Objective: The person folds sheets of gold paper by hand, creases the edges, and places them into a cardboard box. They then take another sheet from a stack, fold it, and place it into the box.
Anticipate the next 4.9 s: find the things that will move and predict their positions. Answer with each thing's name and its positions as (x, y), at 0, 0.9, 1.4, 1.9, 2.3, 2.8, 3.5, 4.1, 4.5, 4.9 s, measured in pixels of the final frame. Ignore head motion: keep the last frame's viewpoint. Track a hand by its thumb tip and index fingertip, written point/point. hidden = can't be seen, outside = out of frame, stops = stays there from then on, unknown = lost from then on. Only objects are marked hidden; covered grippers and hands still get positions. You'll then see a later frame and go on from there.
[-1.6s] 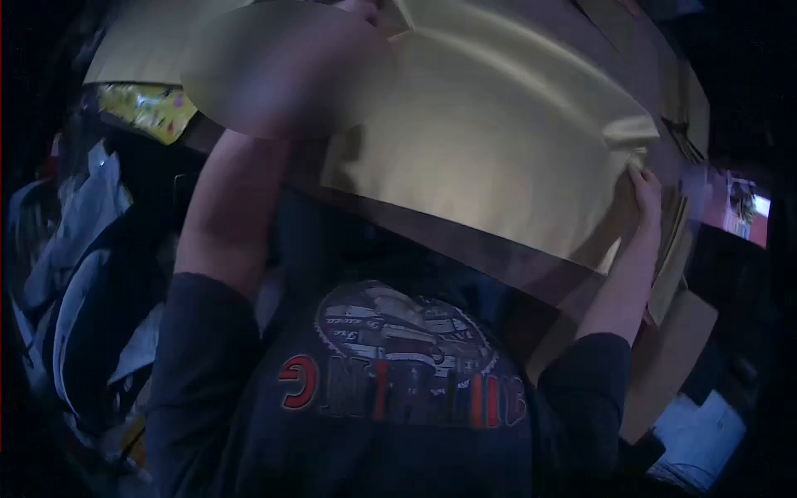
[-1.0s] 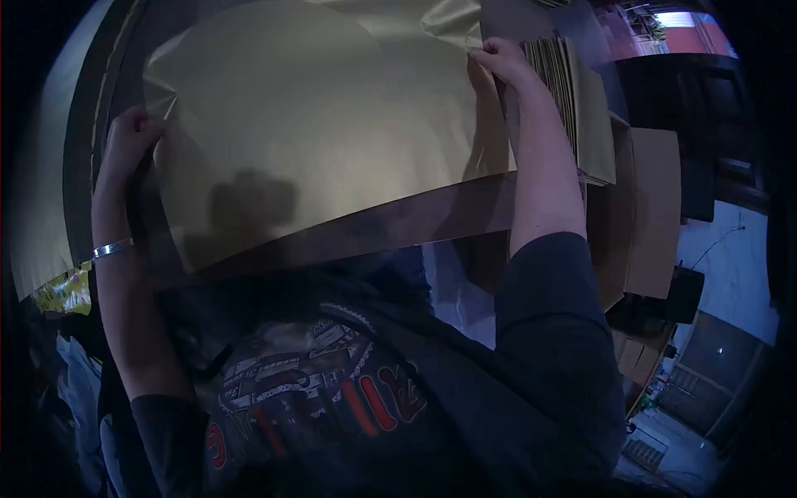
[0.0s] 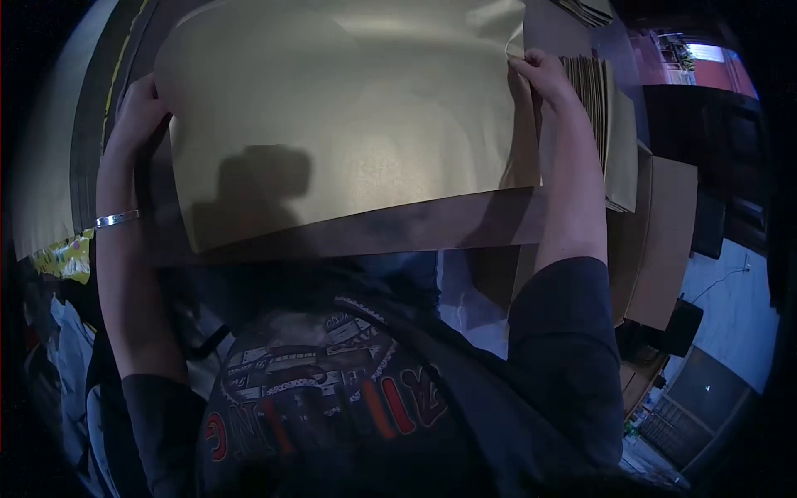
gold paper sheet: (346, 115) (331, 119) (337, 107) (342, 113) (373, 101) (377, 89) (372, 76) (353, 88) (343, 83) (359, 69)
left hand: (180, 91)/(171, 93) (169, 100)/(157, 103) (170, 100)/(158, 102) (182, 92)/(174, 75) (182, 91)/(188, 82) (198, 97)/(193, 81) (366, 155)/(374, 110) (336, 37)/outside (247, 21)/outside (234, 12)/outside
right hand: (509, 61)/(516, 60) (517, 60)/(522, 65) (521, 63)/(526, 67) (517, 60)/(530, 54) (496, 58)/(494, 49) (434, 77)/(442, 60) (483, 94)/(495, 77) outside outside (224, 22)/outside

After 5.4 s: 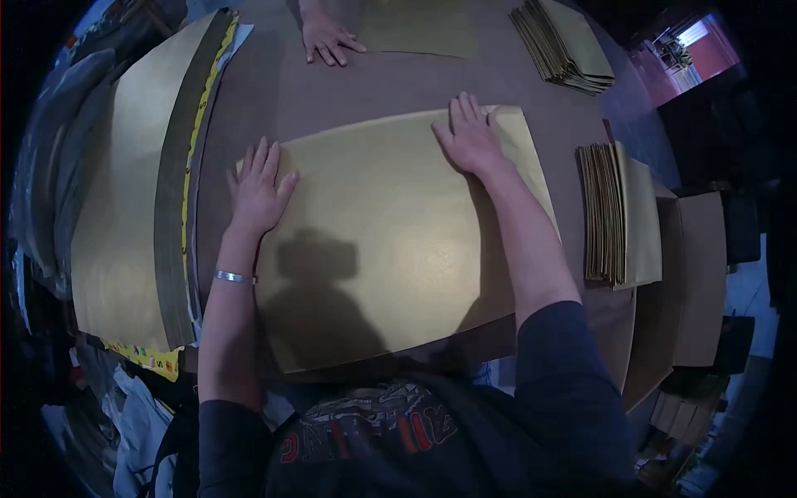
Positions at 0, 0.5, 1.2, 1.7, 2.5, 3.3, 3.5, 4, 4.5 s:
gold paper sheet: (396, 230) (387, 231) (370, 231) (373, 231) (416, 234) (433, 208) (394, 188) (374, 208) (371, 227)
left hand: (292, 175)/(273, 144) (426, 162)/(408, 124) (314, 153)/(288, 124) (276, 161)/(252, 136) (272, 153)/(264, 137) (375, 108)/(365, 108) (301, 104)/(293, 108) (239, 191)/(234, 182) (208, 102)/(234, 86)
right hand: (437, 124)/(458, 96) (476, 120)/(490, 100) unknown

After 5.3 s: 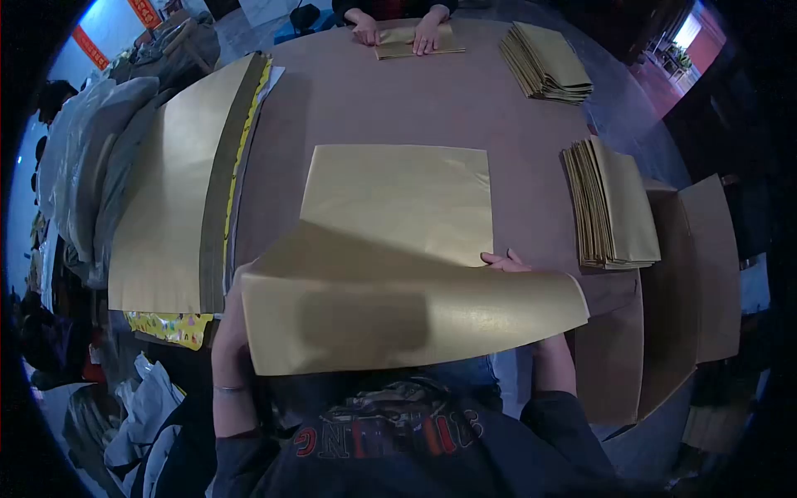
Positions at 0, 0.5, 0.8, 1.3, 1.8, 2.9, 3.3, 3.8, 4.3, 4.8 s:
gold paper sheet: (398, 255) (387, 250) (388, 250) (387, 221) (390, 215) (392, 215) (384, 212) stops
left hand: (277, 301)/(264, 263) (297, 275)/(297, 276) (304, 298)/(308, 298) (296, 260)/(293, 252) (300, 244)/(293, 226) (302, 232)/(297, 218) (303, 233)/(301, 214) (302, 207)/(299, 189) (303, 168)/(302, 163) (303, 167)/(301, 163)
right hand: (494, 273)/(480, 275) (489, 282)/(480, 278) (488, 284)/(481, 278) (488, 253)/(494, 254) (487, 242)/(495, 255) (486, 237)/(494, 249) (484, 220)/(498, 208) (373, 238)/(372, 207) (375, 240)/(372, 208) (374, 231)/(371, 201)

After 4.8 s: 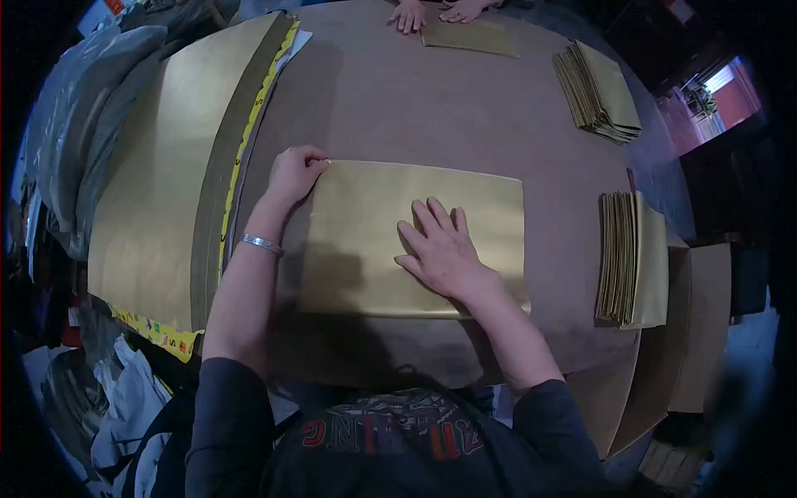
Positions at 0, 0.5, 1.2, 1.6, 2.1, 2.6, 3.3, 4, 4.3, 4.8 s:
gold paper sheet: (413, 237) (413, 239) (418, 240) (402, 236) (395, 244) (409, 246) (401, 244) (398, 250) (336, 298) (372, 320)
left hand: (324, 163)/(322, 157) (324, 162)/(322, 156) (376, 190)/(374, 176) (375, 249)/(367, 209) (392, 302)/(380, 259) (514, 356)/(528, 307) (347, 333)/(326, 286) (313, 316)/(310, 306) (294, 310)/(282, 293) (243, 264)/(235, 237)
right hand: (404, 260)/(405, 224) (408, 249)/(412, 214) (449, 215)/(465, 183) (450, 213)/(465, 180) (450, 207)/(465, 177) (444, 218)/(460, 179) (446, 215)/(460, 180) (342, 327)/(338, 290) (366, 314)/(355, 304) (582, 269)/(564, 235)

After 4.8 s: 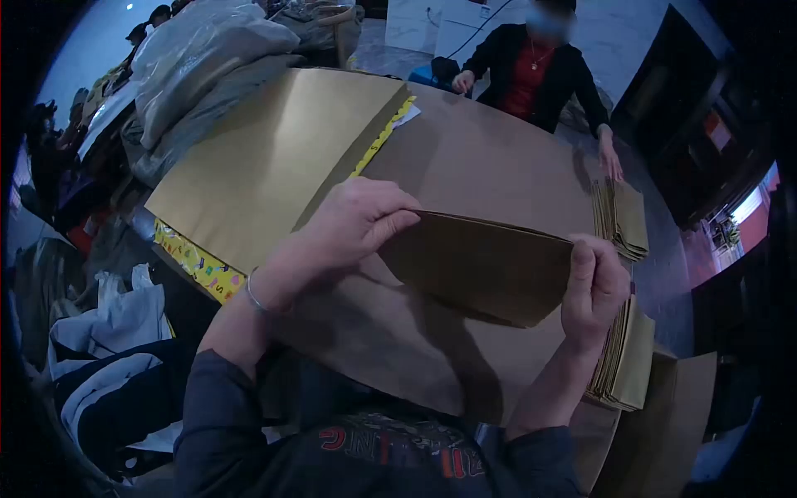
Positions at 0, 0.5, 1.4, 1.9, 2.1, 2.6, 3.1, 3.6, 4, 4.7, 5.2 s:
gold paper sheet: (483, 264) (522, 251) (531, 277) (539, 295) (528, 292) (521, 266) (533, 223) (467, 293) (462, 286) stops
left hand: (415, 223)/(413, 210) (422, 161)/(413, 127) (416, 157)/(414, 141) (451, 206)/(455, 191) (428, 182)/(428, 188) (411, 138)/(412, 151) (410, 200)/(420, 195) (380, 345)/(389, 334) (456, 371)/(461, 357) (472, 372)/(485, 361) (469, 374)/(486, 361)
right hand: (571, 246)/(566, 242) (672, 252)/(652, 246) (623, 271)/(640, 254) (498, 229)/(503, 219) (540, 235)/(556, 231) (624, 252)/(637, 259) (610, 284)/(614, 278) (500, 378)/(501, 372) (499, 377)/(501, 373) (505, 338)/(506, 318) (515, 280)/(517, 262)

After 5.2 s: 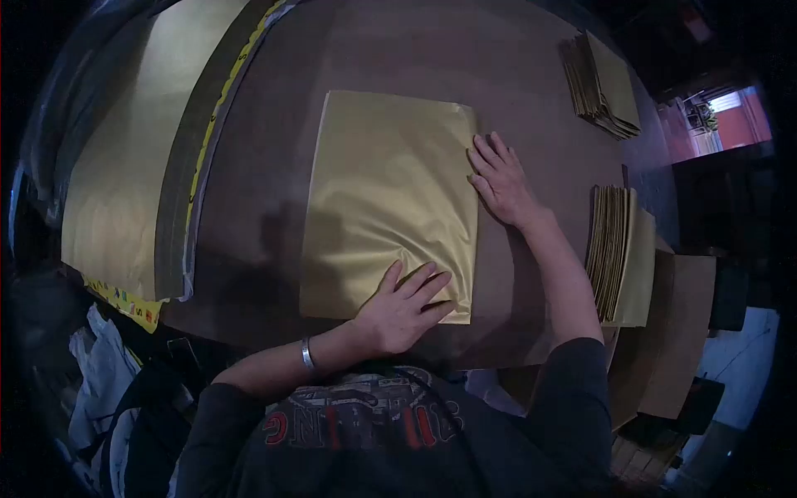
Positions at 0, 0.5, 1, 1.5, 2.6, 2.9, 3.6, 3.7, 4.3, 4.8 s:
left hand: (429, 325)/(449, 302) (405, 291)/(415, 258) (380, 227)/(369, 181) (354, 186)/(342, 146) (311, 120)/(313, 105) (320, 97)/(326, 92) (332, 95)/(325, 95) (335, 93)/(329, 93) (342, 94)/(338, 92) (336, 101)/(335, 89)
right hand: (472, 179)/(471, 151) (475, 159)/(475, 135) (451, 185)/(455, 157) (399, 140)/(408, 118) (322, 151)/(327, 130) (304, 190)/(299, 166) (300, 203)/(295, 185) (302, 205)/(298, 184) (405, 147)/(422, 121) (447, 147)/(461, 121)

